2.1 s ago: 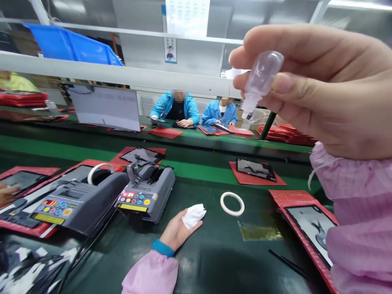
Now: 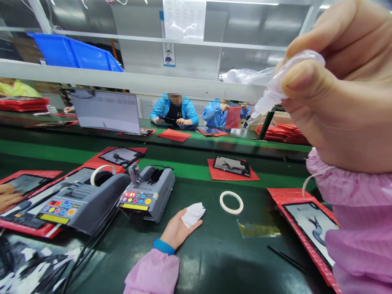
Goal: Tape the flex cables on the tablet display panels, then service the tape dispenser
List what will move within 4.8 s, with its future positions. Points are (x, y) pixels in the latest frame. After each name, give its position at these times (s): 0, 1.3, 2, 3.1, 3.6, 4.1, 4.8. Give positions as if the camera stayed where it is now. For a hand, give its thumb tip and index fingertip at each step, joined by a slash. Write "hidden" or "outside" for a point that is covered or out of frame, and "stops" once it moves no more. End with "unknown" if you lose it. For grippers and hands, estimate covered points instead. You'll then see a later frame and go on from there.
small clear dropper bottle: (285, 82) (247, 99) (255, 111) (281, 95) (274, 104) (210, 180) (199, 198)
right hand: (273, 79)/(283, 69) (254, 109)/(241, 49) (259, 112)/(249, 72) (304, 82)/(269, 82) (277, 88)/(270, 90) (204, 182)/(209, 174) (194, 197)/(199, 193)

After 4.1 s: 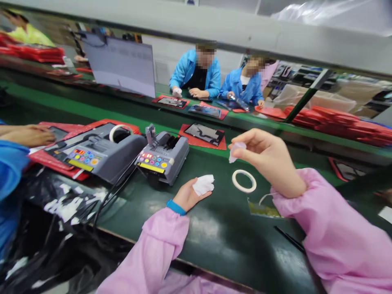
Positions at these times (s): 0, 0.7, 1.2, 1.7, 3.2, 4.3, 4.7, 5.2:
small clear dropper bottle: (236, 151) (211, 169) (210, 170) (210, 171) (214, 173) (217, 168) stops
white cleaning wipe: (204, 185) (207, 184) (207, 184) (208, 184) (155, 208) (148, 181) (148, 181) (151, 177)
left hand: (198, 179)/(207, 176) (202, 178)/(210, 176) (202, 178)/(210, 176) (203, 179)/(210, 176) (154, 203)/(157, 197) (149, 176)/(148, 179) (151, 173)/(148, 177) (157, 179)/(158, 175)
right hand: (229, 151)/(235, 145) (206, 168)/(211, 165) (205, 169)/(209, 166) (204, 168)/(210, 167) (210, 171)/(214, 167) (212, 165)/(217, 164) stops

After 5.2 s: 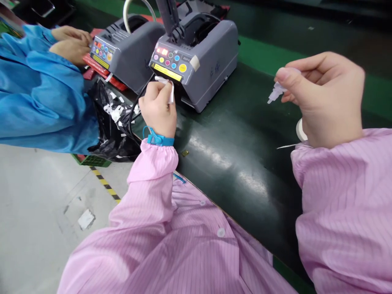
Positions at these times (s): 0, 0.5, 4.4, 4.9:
small clear dropper bottle: (280, 87) (278, 91) (208, 91) (195, 155)
white cleaning wipe: (167, 87) (166, 86) (171, 126) (144, 158)
left hand: (174, 91)/(179, 87) (164, 92)/(171, 76) (164, 125)/(174, 108) (142, 143)/(167, 150)
right hand: (274, 74)/(283, 72) (272, 79)/(282, 75) (197, 98)/(190, 49) (184, 161)/(189, 133)

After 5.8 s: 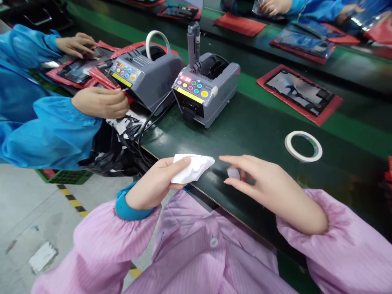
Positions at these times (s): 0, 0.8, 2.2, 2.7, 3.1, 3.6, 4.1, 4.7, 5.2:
small clear dropper bottle: (233, 173) (284, 178) (286, 186) (307, 205) stops
white cleaning wipe: (193, 167) (245, 169) (250, 175) (256, 170) (258, 174) (230, 179) (210, 173) (193, 173) (189, 165)
black tweezers: hidden hidden (370, 221) (346, 212) (371, 243) (255, 185) hidden hidden hidden
left hand: (200, 158)/(188, 179) (252, 167)/(249, 178) (257, 168)/(256, 171) (264, 169)/(259, 167) (264, 166)/(262, 167) (238, 169)/(241, 174) (219, 165)/(218, 154) (200, 166)/(196, 163) (193, 149)/(185, 147)
right hand: (228, 179)/(219, 162) (285, 181)/(281, 171) (293, 191)/(293, 186) (344, 220)/(338, 204) (374, 227)/(351, 220) (245, 181)/(237, 173) (220, 180)/(216, 175) (206, 179)/(200, 183) (202, 169)/(198, 180)

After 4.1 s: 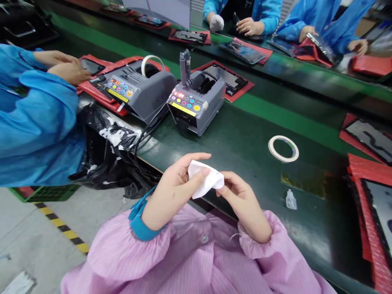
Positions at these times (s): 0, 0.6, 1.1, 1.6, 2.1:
white cleaning wipe: (206, 178) (191, 179) (187, 172) (179, 167) (184, 165)
left hand: (214, 170)/(212, 161) (197, 173)/(193, 170) (190, 159)/(183, 156) (181, 150)/(179, 152) (182, 153)/(188, 154)
right hand: (214, 183)/(211, 179) (202, 184)/(197, 187) (199, 175)/(195, 185) (192, 171)/(186, 179) (193, 165)/(186, 167)

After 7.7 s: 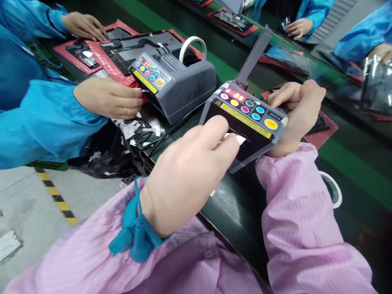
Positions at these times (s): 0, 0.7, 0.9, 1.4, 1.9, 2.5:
white cleaning wipe: (236, 139) (205, 114) (219, 130) (215, 143) stops
gray tape dispenser with raised lid: (248, 112) (232, 107) (239, 118) (236, 124) (231, 121) (232, 123)
left hand: (228, 147)/(228, 153) (204, 121)/(202, 128) (219, 137)/(214, 144) (217, 155)/(219, 153) (215, 157)/(217, 153) (218, 154)/(219, 155)

